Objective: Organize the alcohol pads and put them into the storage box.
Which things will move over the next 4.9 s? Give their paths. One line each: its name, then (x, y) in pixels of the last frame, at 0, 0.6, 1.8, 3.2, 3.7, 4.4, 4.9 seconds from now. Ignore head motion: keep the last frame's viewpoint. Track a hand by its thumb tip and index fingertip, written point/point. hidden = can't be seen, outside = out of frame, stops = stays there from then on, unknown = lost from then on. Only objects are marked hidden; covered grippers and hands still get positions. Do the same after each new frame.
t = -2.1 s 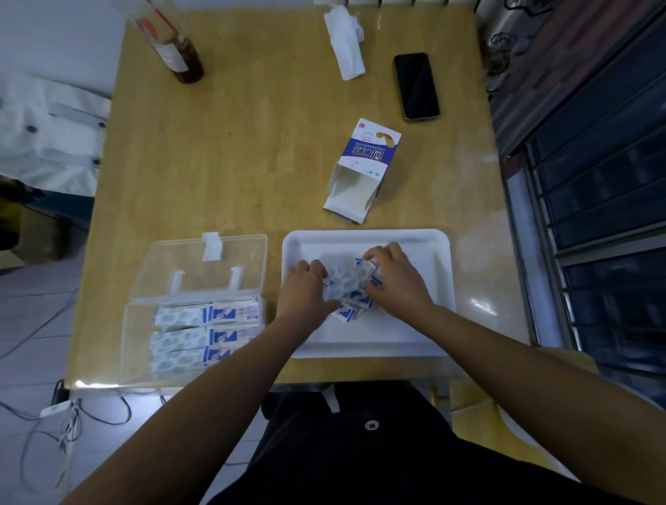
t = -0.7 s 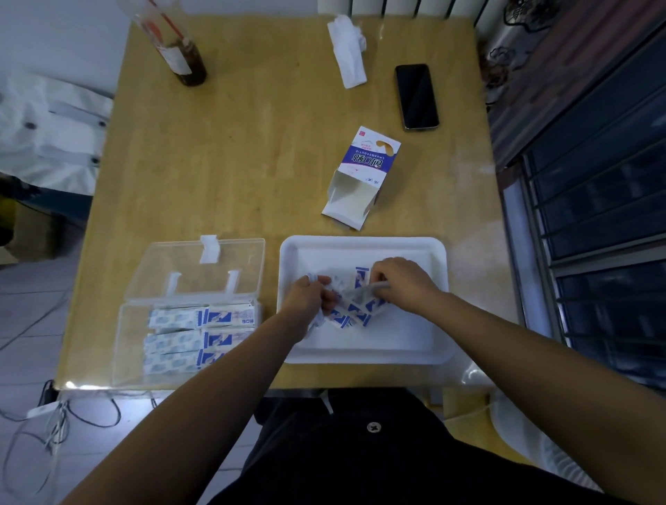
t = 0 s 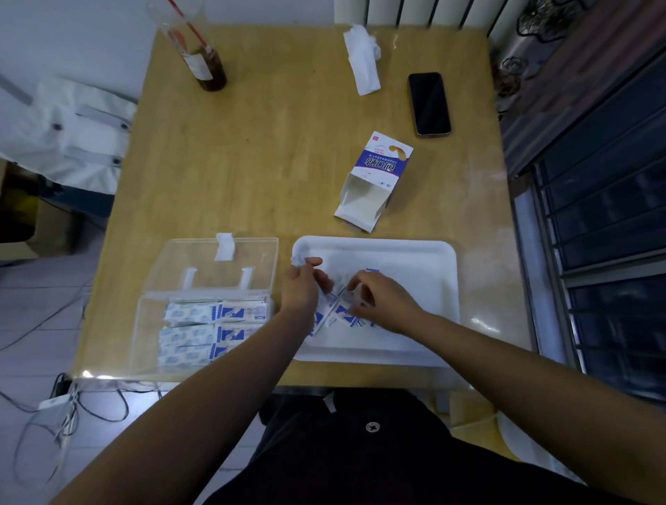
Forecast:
stack of pale patterned alcohol pads: (325, 288) (329, 289) (350, 267) (361, 272) (303, 274) (190, 313) (209, 312)
left hand: (308, 271)/(321, 266) (327, 290)/(328, 291) (347, 247)/(363, 259) (351, 273)/(349, 269) (279, 277)/(283, 277) (120, 308)/(124, 304) (176, 326)/(194, 314)
right hand: (349, 307)/(351, 292) (354, 289)/(330, 273) (352, 282)/(353, 286) (371, 271)/(366, 272) (315, 279)/(308, 274) (197, 310)/(205, 311) (199, 315)/(209, 302)

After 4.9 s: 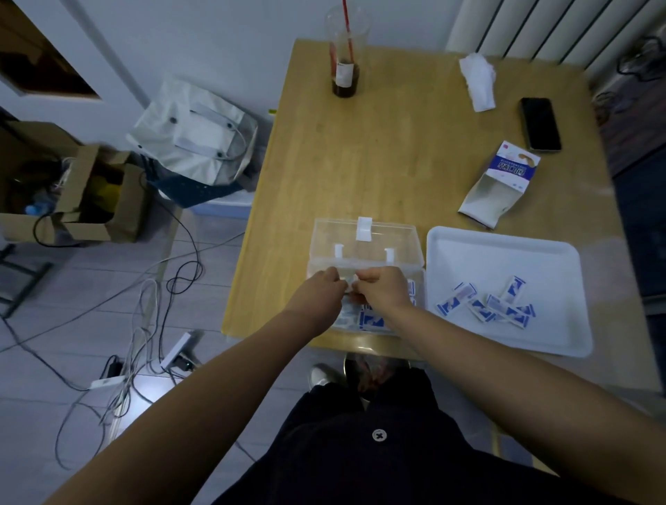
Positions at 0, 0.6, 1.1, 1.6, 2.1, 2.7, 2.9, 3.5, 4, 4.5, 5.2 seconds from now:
stack of blue and white alcohol pads: (489, 305) (489, 305) (487, 308) (504, 291) (485, 304) (490, 302) (494, 289) (494, 288) (495, 293) (493, 261) (360, 286)
left hand: (333, 292)/(341, 285) (420, 277)/(422, 271) (460, 301)/(472, 277) (472, 296)/(461, 290) (478, 294)/(472, 292) (474, 295)/(471, 287) (475, 281)/(472, 279) (473, 290)/(470, 281) (470, 292)/(472, 287) (481, 258)/(477, 263) (311, 260)/(309, 263)
right hand: (353, 284)/(356, 275) (475, 278)/(473, 269) (513, 310)/(504, 286) (532, 288)/(561, 290) (504, 304)/(498, 307) (514, 308)/(509, 301) (507, 295)/(510, 292) (504, 294)/(496, 279) (506, 295)/(496, 291) (504, 255)/(486, 254) (368, 286)/(370, 280)

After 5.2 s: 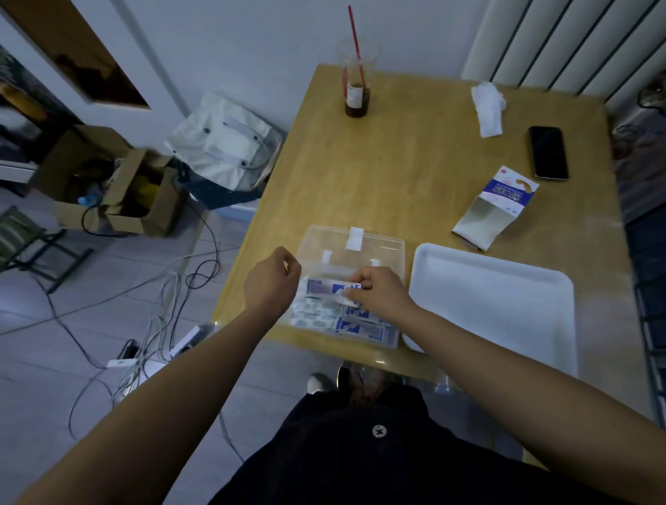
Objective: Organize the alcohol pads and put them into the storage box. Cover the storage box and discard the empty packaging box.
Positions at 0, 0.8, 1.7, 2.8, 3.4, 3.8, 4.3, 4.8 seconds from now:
clear plastic storage box: (348, 285) (348, 285) (348, 285) (348, 285) (348, 285) (345, 284) (340, 305) (341, 306)
stack of blue and white alcohol pads: (334, 289) (305, 317) (308, 301) (344, 324) (356, 330) (356, 330) hidden hidden
left hand: (292, 260)/(291, 263) (290, 273)/(287, 272) (285, 271)/(285, 265) (323, 311)/(332, 312) (311, 261)/(306, 248) (278, 249)/(293, 265) (284, 272)/(288, 290) (307, 303)/(308, 325)
right hand: (343, 290)/(346, 285) (322, 318)/(326, 320) (320, 309)/(327, 308) (372, 326)/(372, 320) (401, 260)/(409, 261) (398, 282)/(396, 249) (411, 299)/(391, 282) (374, 331)/(388, 289)

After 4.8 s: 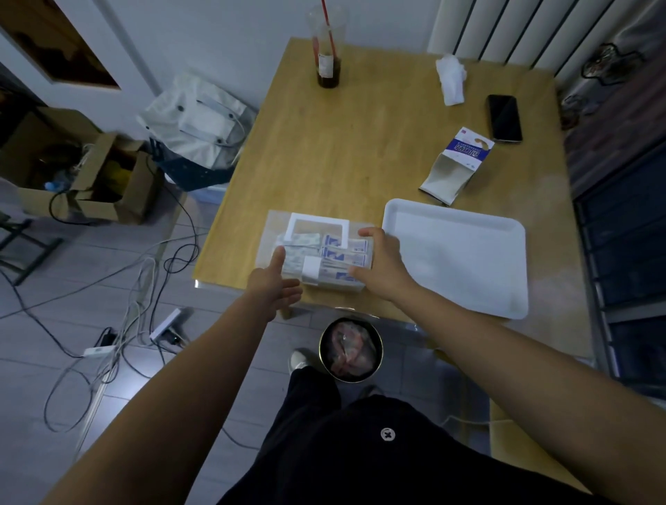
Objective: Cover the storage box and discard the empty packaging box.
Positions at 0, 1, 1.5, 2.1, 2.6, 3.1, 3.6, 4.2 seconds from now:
clear plastic storage box: (317, 251) (309, 239) (306, 220) stops
white and blue packaging carton: hidden hidden hidden (467, 155) (461, 163) (437, 248) (372, 403) (372, 379)
left hand: (285, 247)/(287, 273) (283, 239)/(286, 262) (275, 224)/(247, 209) (400, 198)/(399, 191) (425, 204)/(408, 177) (424, 234)/(409, 224) (348, 348)/(348, 365) (335, 374)/(336, 378)
right hand: (348, 270)/(360, 232) (310, 266)/(329, 211) (313, 245)/(338, 196) (448, 174)/(457, 169) (486, 169)/(480, 159) (477, 216)/(473, 205) (391, 373)/(395, 364) (397, 371)/(401, 365)

